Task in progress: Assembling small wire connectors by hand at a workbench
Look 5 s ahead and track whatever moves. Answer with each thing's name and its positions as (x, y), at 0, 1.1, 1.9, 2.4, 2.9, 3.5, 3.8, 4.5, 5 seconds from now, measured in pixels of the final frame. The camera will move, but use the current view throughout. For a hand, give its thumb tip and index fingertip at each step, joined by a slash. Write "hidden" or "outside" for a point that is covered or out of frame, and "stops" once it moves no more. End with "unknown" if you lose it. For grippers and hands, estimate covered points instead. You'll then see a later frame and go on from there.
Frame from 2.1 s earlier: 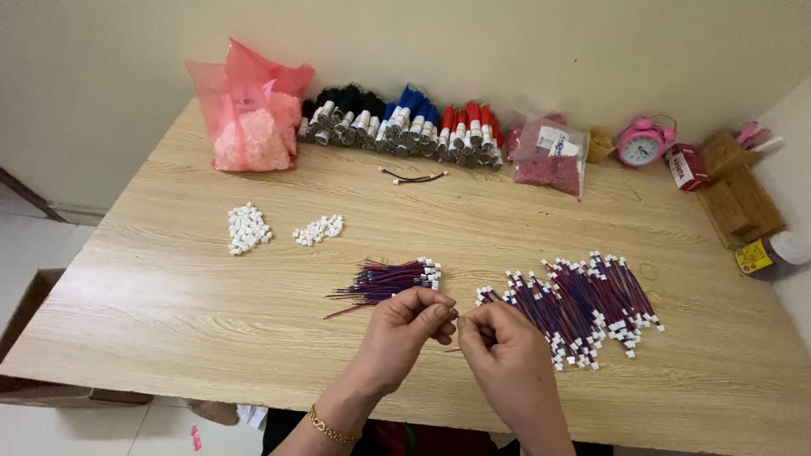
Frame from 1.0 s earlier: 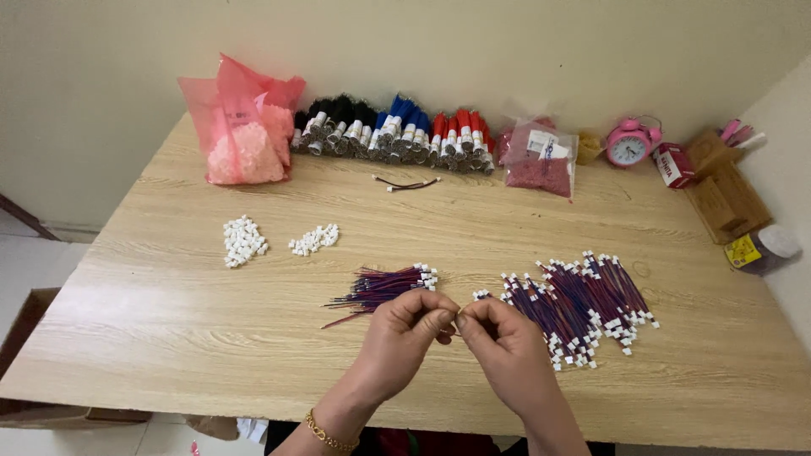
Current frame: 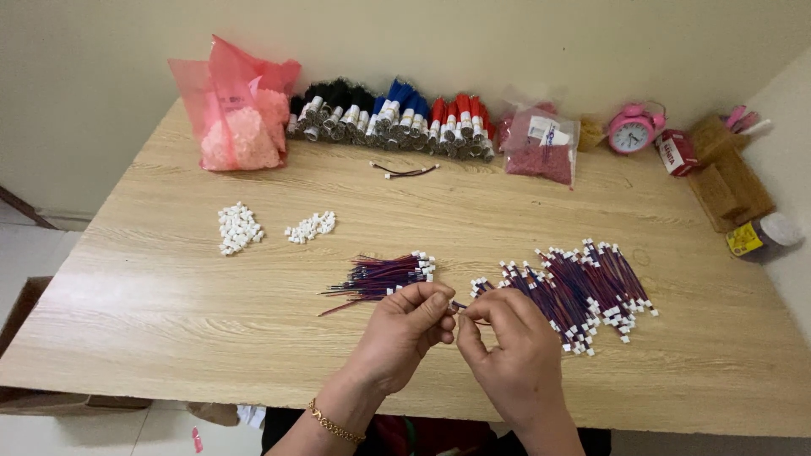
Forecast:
red and blue wire lead: (471, 314) (464, 318) (494, 298) (495, 294) hidden hidden hidden hidden hidden
red and blue wire lead: hidden hidden hidden (405, 292) (428, 293) (459, 313) (477, 297) (464, 306) (464, 305)
small white connector housing: (452, 305) (448, 310) (470, 299) hidden hidden hidden hidden hidden hidden
left hand: (444, 299)/(450, 297) (445, 307)/(447, 306) (386, 296)/(391, 284) (409, 295)/(408, 294) (435, 300)/(434, 298) (449, 320)/(459, 313) (435, 298)/(437, 305) (457, 305)/(456, 312) (451, 300)/(451, 306)
right hand: (469, 315)/(470, 317) (459, 321)/(460, 324) (481, 307)/(480, 306) (477, 307)/(480, 298) (448, 301)/(445, 294) (482, 312)/(480, 299) (525, 297)/(523, 285) (466, 308)/(462, 311) (474, 310)/(472, 318)

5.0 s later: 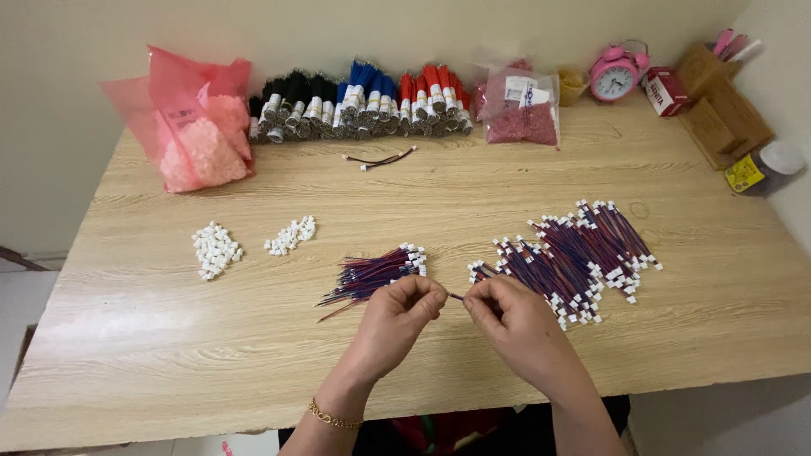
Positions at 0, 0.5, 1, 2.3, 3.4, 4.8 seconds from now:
red and blue wire lead: (459, 298) (456, 296) (471, 293) (463, 301) (463, 322) (462, 322)
small bunch of white connector housings: (276, 246) (276, 246) (267, 247) (326, 260) (319, 263) (319, 263)
left hand: (444, 295)/(445, 300) (438, 296)/(438, 306) (272, 255)/(260, 238) (338, 270)/(333, 272) (436, 307)/(443, 299) (436, 309)/(440, 302)
right hand: (469, 302)/(468, 310) (467, 302)/(458, 295) (472, 291)/(469, 299) (464, 300)/(461, 308) (469, 320)/(467, 323) (469, 323)/(471, 332)

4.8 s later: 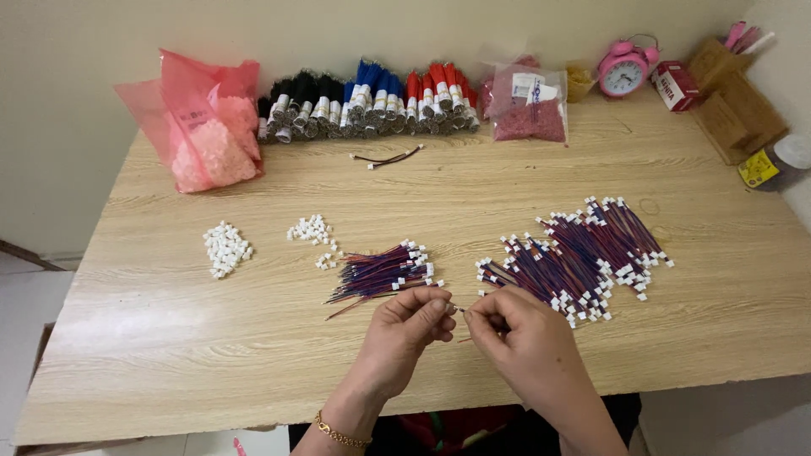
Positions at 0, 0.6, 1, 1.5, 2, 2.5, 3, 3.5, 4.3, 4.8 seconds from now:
red and blue wire lead: (469, 318) (465, 318) (467, 317) (466, 318) (466, 320) (462, 313) (469, 313) (469, 312) (500, 282) hidden
small white connector housing: (452, 308) (455, 311) (452, 309) (452, 311) (452, 312) (451, 306) (450, 307) (451, 309) (482, 291) hidden
left hand: (442, 305)/(447, 298) (451, 310)/(453, 316) (443, 309)/(448, 301) (443, 309)/(451, 302) (444, 312)/(453, 304) (445, 304)/(449, 298) (441, 304)/(447, 298) (443, 306)/(449, 300) (403, 295)/(405, 288) (410, 294)/(412, 292)
right hand: (476, 319)/(477, 328) (471, 317)/(470, 326) (474, 317)/(474, 326) (471, 320)/(471, 328) (471, 321)/(472, 331) (463, 314)/(459, 305) (465, 319)/(464, 321) (466, 315)/(471, 322) (492, 291)/(489, 286) (435, 296)/(441, 287)

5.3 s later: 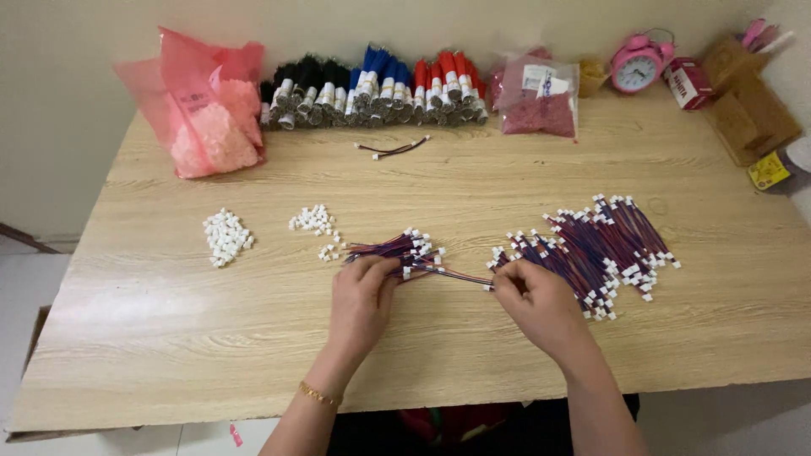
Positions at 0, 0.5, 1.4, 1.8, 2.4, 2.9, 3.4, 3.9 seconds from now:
red and blue wire lead: (454, 275) (482, 317) (444, 312) (443, 306) (445, 305) (440, 298) (444, 305) (447, 299)
left hand: (394, 280)/(399, 265) (478, 322)/(484, 306) (437, 314)/(434, 325) (431, 309)/(434, 308) (434, 306)/(434, 312) (426, 296)/(429, 306) (431, 305)/(430, 303) (324, 262)/(324, 254)
right hand: (499, 289)/(495, 287) (483, 323)/(484, 324) (446, 314)/(446, 314) (449, 306)/(450, 312) (453, 308)/(453, 314) (449, 303)/(444, 304) (454, 304)/(447, 297) (450, 300)/(450, 309)

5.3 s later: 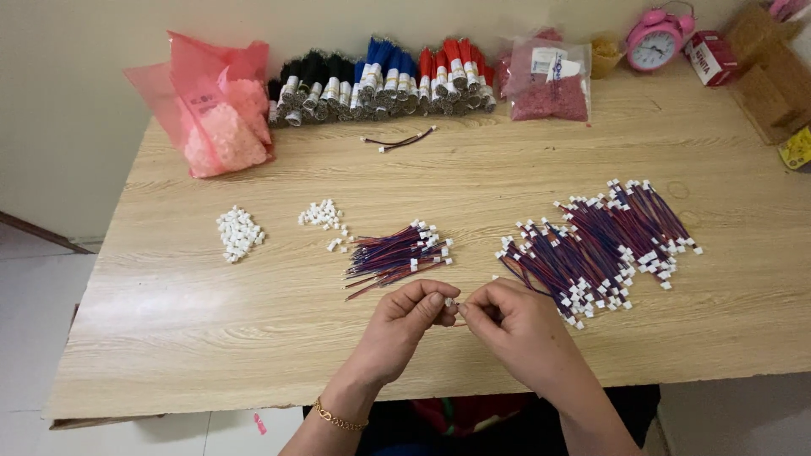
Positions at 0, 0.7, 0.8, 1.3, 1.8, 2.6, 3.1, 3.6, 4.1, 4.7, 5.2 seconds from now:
red and blue wire lead: (465, 312) (456, 313) (456, 312) (458, 314) (455, 314) (451, 300) (452, 294) (456, 295) (459, 300) (505, 272) hidden
small white connector housing: (450, 301) (444, 306) (443, 305) (447, 308) (449, 307) (439, 297) (439, 293) (443, 296) (447, 298) (485, 267) hidden
left hand: (441, 297)/(455, 294) (435, 300)/(448, 295) (433, 300)/(448, 295) (437, 304)/(451, 298) (444, 304)/(453, 302) (432, 291)/(442, 287) (432, 289)/(441, 285) (435, 293)/(445, 287) (441, 296)/(449, 291) (404, 278)/(405, 274) (409, 277)/(407, 274)
right hand: (467, 308)/(474, 320) (460, 309)/(468, 324) (459, 309)/(467, 324) (460, 311)/(470, 324) (454, 309)/(465, 321) (448, 307)/(448, 301) (448, 303)/(450, 302) (459, 299)/(462, 303) (459, 298)/(462, 304) (495, 278)/(496, 275) (444, 269)/(449, 258)

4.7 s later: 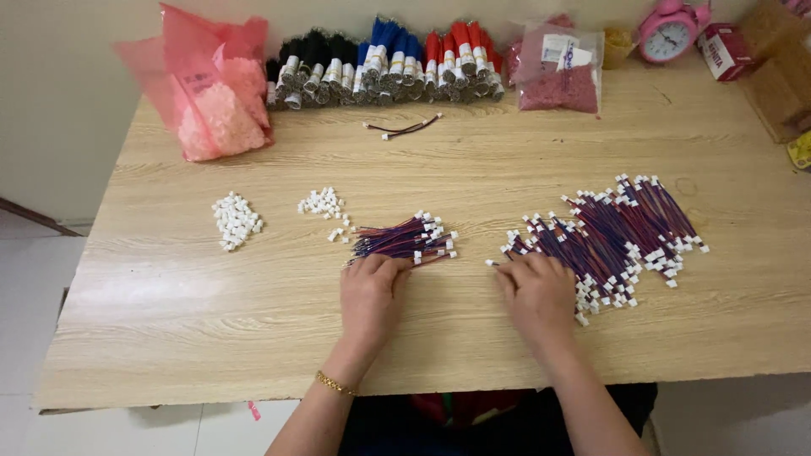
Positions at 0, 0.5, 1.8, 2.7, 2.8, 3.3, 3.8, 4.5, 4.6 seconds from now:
red and blue wire lead: (421, 262) (427, 261) (482, 289) (458, 299) (458, 296) (453, 297) (459, 289) (466, 307) (472, 309)
small white connector housing: hidden hidden hidden hidden hidden hidden hidden (420, 272) (439, 281)
left hand: (407, 273)/(408, 268) (411, 271)/(409, 268) (435, 293)/(434, 309) (445, 299)/(445, 305) (445, 295)/(445, 302) (442, 297)/(445, 299) (344, 242)/(342, 234) (417, 273)/(427, 264) (435, 280)/(444, 275)
right hand: (499, 274)/(501, 271) (447, 264)/(453, 253) (528, 279)/(525, 275) (467, 301)/(468, 309) (467, 299)/(466, 306) (462, 299)/(456, 298) (466, 285)/(467, 293) (471, 301)/(471, 311) (476, 303)/(480, 316)

